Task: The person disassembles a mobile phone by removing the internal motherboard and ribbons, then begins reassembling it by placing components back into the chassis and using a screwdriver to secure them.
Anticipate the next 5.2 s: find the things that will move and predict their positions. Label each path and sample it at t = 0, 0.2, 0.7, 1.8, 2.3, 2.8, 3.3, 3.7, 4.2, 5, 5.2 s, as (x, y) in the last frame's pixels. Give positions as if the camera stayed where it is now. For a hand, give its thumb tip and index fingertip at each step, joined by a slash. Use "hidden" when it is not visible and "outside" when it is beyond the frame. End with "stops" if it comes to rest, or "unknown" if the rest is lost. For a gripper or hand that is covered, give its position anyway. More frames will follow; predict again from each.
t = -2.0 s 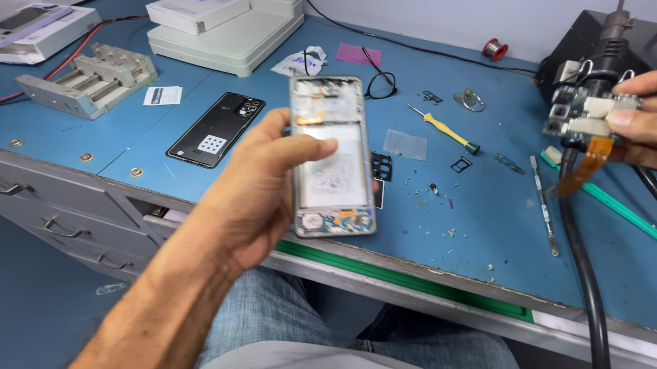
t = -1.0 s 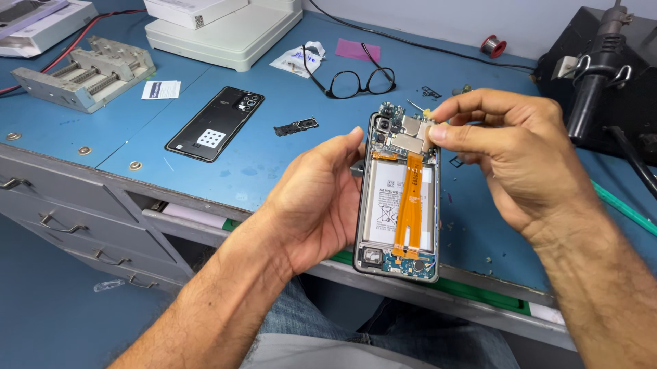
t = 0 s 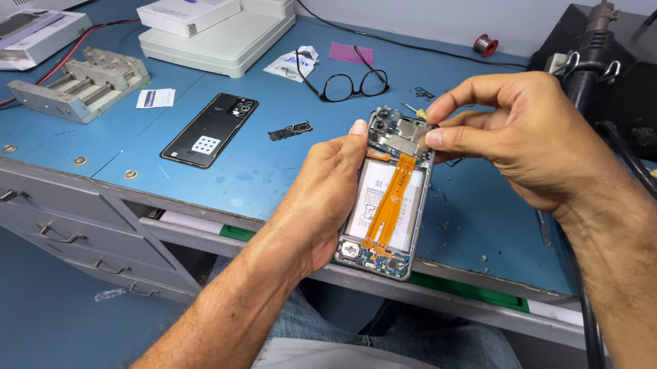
open Samsung phone chassis: (387, 195) (384, 192) (387, 198) (390, 200) (397, 197) (406, 203) (405, 206) (408, 200) stops
motherboard with orange ribbon cable: (400, 133) (394, 129) (405, 134) (410, 139) (416, 140) (423, 146) (421, 147) (422, 141) (421, 142) (420, 140) (423, 137)
left hand: (359, 127)/(395, 154) (356, 121)/(394, 150) (364, 127)/(401, 152) (374, 138)/(398, 163) (378, 136)/(406, 161) (386, 136)/(399, 173) (383, 136)/(409, 179) (412, 172)/(415, 171) (421, 173)/(415, 175) (421, 168)/(415, 175) (425, 158)/(421, 175)
right hand: (433, 136)/(431, 120) (426, 139)/(424, 124) (427, 135)/(426, 130) (428, 142)/(424, 131) (446, 137)/(441, 129) (432, 145)/(425, 115) (426, 136)/(422, 136) (437, 131)/(424, 125) (433, 132)/(420, 121) (441, 130)/(424, 120) (444, 130)/(429, 117)

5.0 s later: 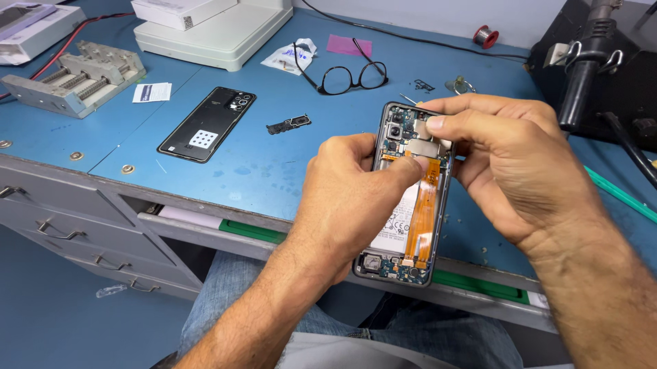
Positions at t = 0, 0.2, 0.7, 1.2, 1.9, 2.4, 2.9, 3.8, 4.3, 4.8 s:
open Samsung phone chassis: (404, 195) (407, 191) (413, 194) (324, 155) (349, 180) (357, 188) (356, 187) (363, 181) (376, 161) (381, 154)
motherboard with orange ribbon cable: (416, 133) (419, 130) (424, 129) (311, 104) (334, 126) (345, 131) (344, 131) (351, 128) (356, 94) (371, 91)
tiny front camera module: hidden hidden hidden (425, 177) (424, 178) (421, 178) (429, 165) (454, 124) (465, 125) (452, 138)
left hand: (418, 161)/(412, 169) (422, 151)/(417, 168) (415, 151)/(428, 161) (308, 111)/(330, 124) (354, 171)/(355, 151) (361, 177)/(362, 159) (361, 177)/(361, 158) (372, 174)/(313, 93) (407, 138)/(411, 137) (429, 141)/(428, 158)
right hand: (438, 122)/(420, 112) (441, 123)/(425, 110) (446, 117)/(427, 107) (523, 118)/(519, 119) (437, 172)/(447, 167) (432, 179)/(444, 177) (428, 178)/(440, 179) (481, 129)/(467, 139) (478, 135)/(484, 142) (450, 153)/(438, 165)

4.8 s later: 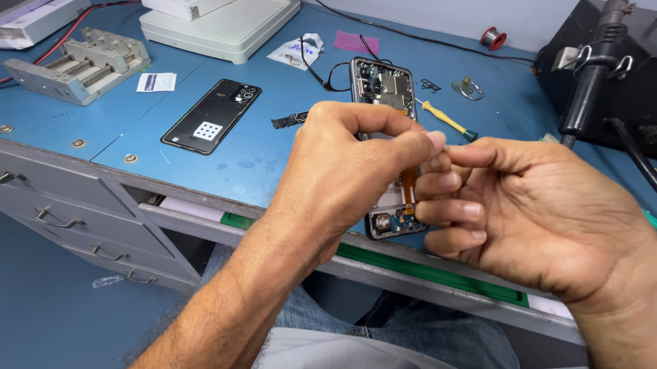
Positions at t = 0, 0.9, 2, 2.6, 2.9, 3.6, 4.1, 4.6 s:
open Samsung phone chassis: (390, 149) (387, 170) (378, 153) (373, 152) (370, 154) (380, 196) (393, 205) (398, 214)
motherboard with orange ribbon cable: (383, 84) (371, 107) (355, 85) (348, 84) (345, 85) (366, 131) (374, 138) (376, 148)
tiny front camera module: (468, 130) (445, 150) (411, 161) (404, 160) (401, 157) (337, 117) (350, 127) (357, 137)
left hand: (439, 137)/(437, 155) (412, 148)/(416, 151) (413, 159)/(413, 147) (414, 155)/(412, 147) (416, 152)/(415, 143) (380, 192)/(311, 105) (384, 195)/(334, 126) (392, 204)/(373, 148)
right hand: (460, 151)/(447, 162) (470, 146)/(460, 177) (451, 177)/(446, 158) (441, 170)/(437, 161) (444, 166)/(441, 155) (372, 112)/(372, 98) (387, 121)/(380, 113) (392, 128)/(383, 125)

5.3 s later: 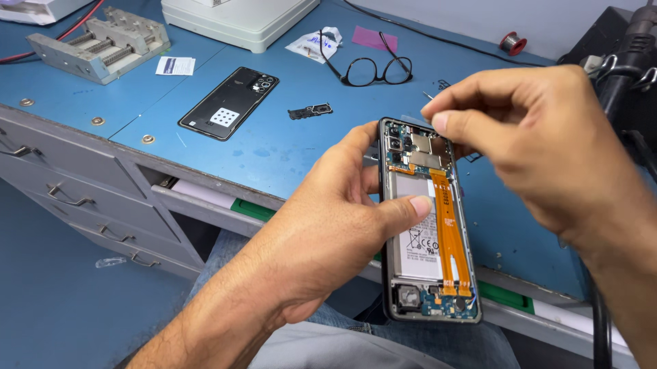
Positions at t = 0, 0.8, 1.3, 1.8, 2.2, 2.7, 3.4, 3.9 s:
open Samsung phone chassis: (427, 217) (424, 222) (400, 152) (406, 146) (409, 145) (410, 140) (413, 154) (405, 156)
motherboard with orange ribbon cable: (417, 149) (418, 154) (366, 95) (367, 87) (370, 84) (372, 78) (377, 100) (384, 108)
left hand: (422, 205)/(404, 136) (416, 203)/(408, 156) (432, 151)/(401, 120) (437, 139)/(371, 109) (446, 143)/(370, 98) (451, 147)/(381, 113) (411, 146)/(380, 107) (397, 138)/(379, 111)
right hand: (436, 120)/(426, 113) (468, 119)/(439, 141) (490, 202)/(436, 195) (475, 198)/(452, 187) (481, 197)/(453, 188) (498, 179)/(466, 181) (437, 203)/(458, 112) (411, 185)/(402, 129)

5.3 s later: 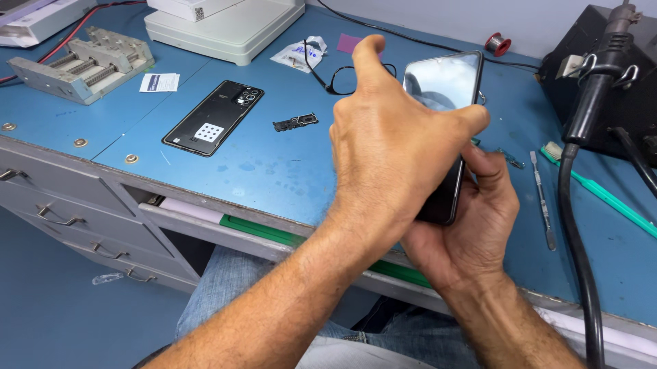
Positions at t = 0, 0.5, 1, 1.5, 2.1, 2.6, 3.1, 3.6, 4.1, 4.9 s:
open Samsung phone chassis: (439, 135) (451, 132) (453, 135) (449, 137) (444, 133) (438, 132) (414, 149) (408, 150) stops
left hand: (469, 115)/(368, 48) (480, 132)/(384, 26) (483, 133)/(387, 31) (481, 129)/(389, 33) (479, 132)/(384, 36) (468, 134)/(406, 114) (367, 103)/(375, 89) (397, 82)/(399, 81) (393, 87)/(398, 97) (391, 89)/(397, 83)
right hand: (476, 141)/(421, 136) (478, 151)/(439, 157) (479, 154)/(452, 162) (477, 151)/(445, 157) (474, 151)/(444, 153) (473, 146)/(432, 137) (465, 151)/(393, 127) (460, 151)/(381, 129) (453, 151)/(376, 131) (454, 154)/(377, 137)

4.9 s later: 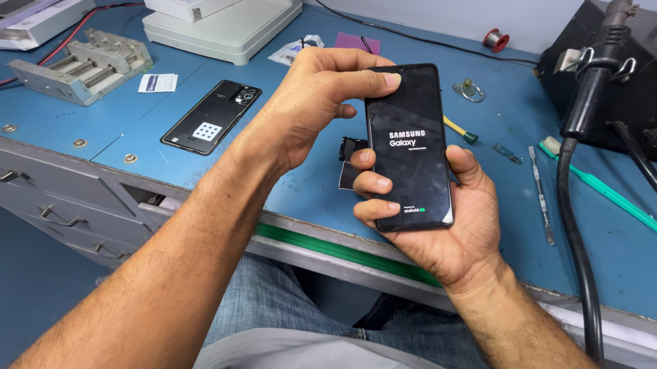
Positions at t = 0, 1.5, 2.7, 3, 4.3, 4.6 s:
open Samsung phone chassis: (410, 147) (285, 125) (296, 122) (324, 125) (330, 135) (333, 137)
motherboard with orange ribbon cable: hidden (244, 96) (267, 82) (297, 83) (312, 93) (314, 96)
black plastic speaker cover: hidden hidden (356, 140) (392, 127) (353, 176) (355, 179)
left hand: (390, 82)/(397, 76) (284, 129)/(293, 112) (288, 120)/(314, 106) (324, 132)/(337, 104) (325, 149)/(348, 106) (338, 165)/(336, 106)
right hand: (455, 146)/(377, 131) (372, 166)/(382, 142) (368, 154)/(379, 142) (401, 143)/(404, 114) (368, 177)/(361, 162) (372, 179)/(362, 165)

